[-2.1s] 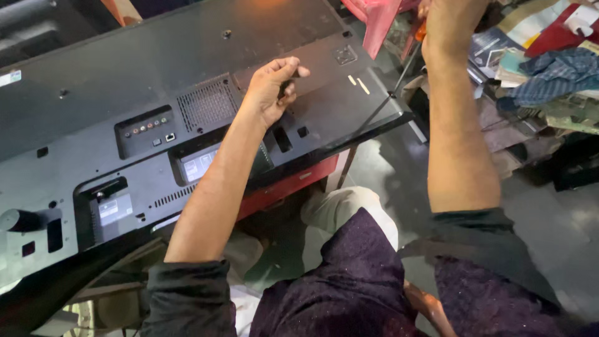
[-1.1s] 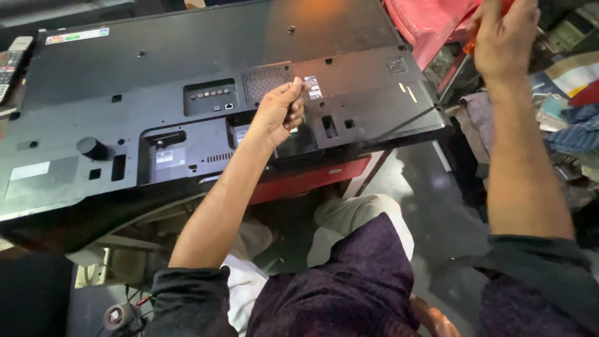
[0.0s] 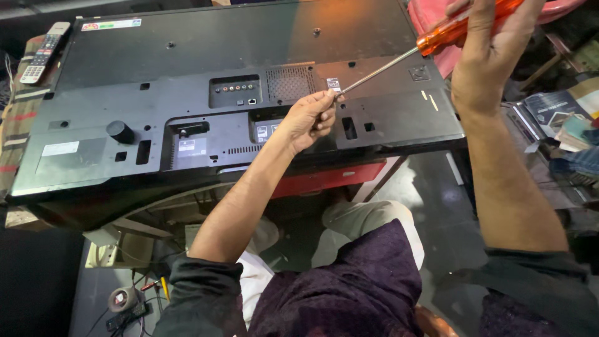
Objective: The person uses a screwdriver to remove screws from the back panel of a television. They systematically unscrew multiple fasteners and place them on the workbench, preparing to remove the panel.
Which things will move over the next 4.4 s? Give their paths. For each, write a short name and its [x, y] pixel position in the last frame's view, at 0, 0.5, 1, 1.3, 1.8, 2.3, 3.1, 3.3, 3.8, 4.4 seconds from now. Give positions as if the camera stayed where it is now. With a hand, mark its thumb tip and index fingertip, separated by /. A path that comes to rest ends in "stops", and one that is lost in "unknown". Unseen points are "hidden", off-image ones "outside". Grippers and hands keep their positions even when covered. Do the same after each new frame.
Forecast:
orange-handled screwdriver: [427, 44] [419, 44] [434, 52] [421, 68] [402, 75] [395, 77] [395, 71] stops
small metal screw: [337, 95] [336, 98] [365, 114] [370, 127] [369, 126] [370, 127] hidden hidden hidden [369, 126]
left hand: [331, 90]/[339, 101] [330, 92]/[338, 105] [342, 102]/[353, 107] [341, 104]/[350, 109] [350, 110]/[352, 111] [375, 124]/[370, 120] [375, 121]/[369, 119] [377, 120]/[371, 116] [376, 121]/[371, 117] [382, 109]/[382, 112]
right hand: outside [470, 2]/outside [477, 14]/[475, 23] [436, 29]/[457, 20] [410, 41]/[423, 18] [396, 44]/[411, 19] [392, 36]/[406, 25] [404, 33]/[408, 6] [399, 34]/[421, 22] [396, 28]/[412, 21]

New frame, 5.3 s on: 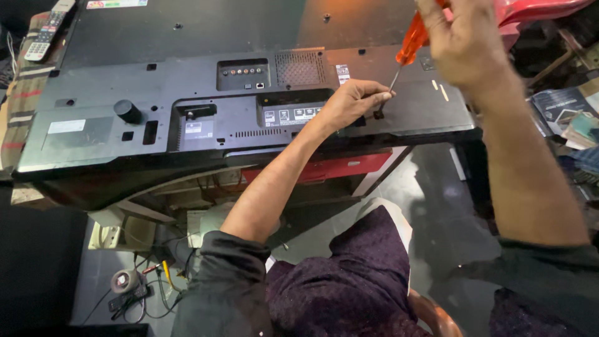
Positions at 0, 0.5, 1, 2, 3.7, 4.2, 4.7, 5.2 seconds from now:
right hand: [423, 5]/[429, 10] [443, 10]/[443, 27] [440, 5]/[445, 22] unknown

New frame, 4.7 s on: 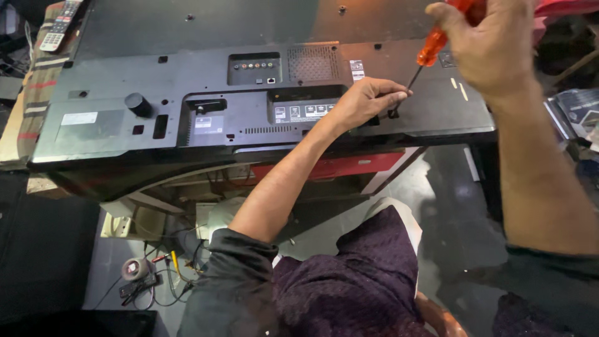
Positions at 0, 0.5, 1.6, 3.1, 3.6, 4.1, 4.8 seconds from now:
orange-handled screwdriver: [427, 57] [425, 58] [420, 55] [420, 57] [428, 53] [451, 11] [432, 13]
left hand: [402, 96]/[409, 95] [399, 97]/[406, 96] [398, 96]/[404, 94] [367, 64]/[377, 71] [350, 66]/[361, 54] [347, 49]/[359, 63] [335, 43]/[347, 59]
right hand: [434, 3]/[442, 5] [430, 6]/[438, 6] [421, 16]/[426, 17] [428, 21]/[426, 23] [433, 21]/outside outside outside

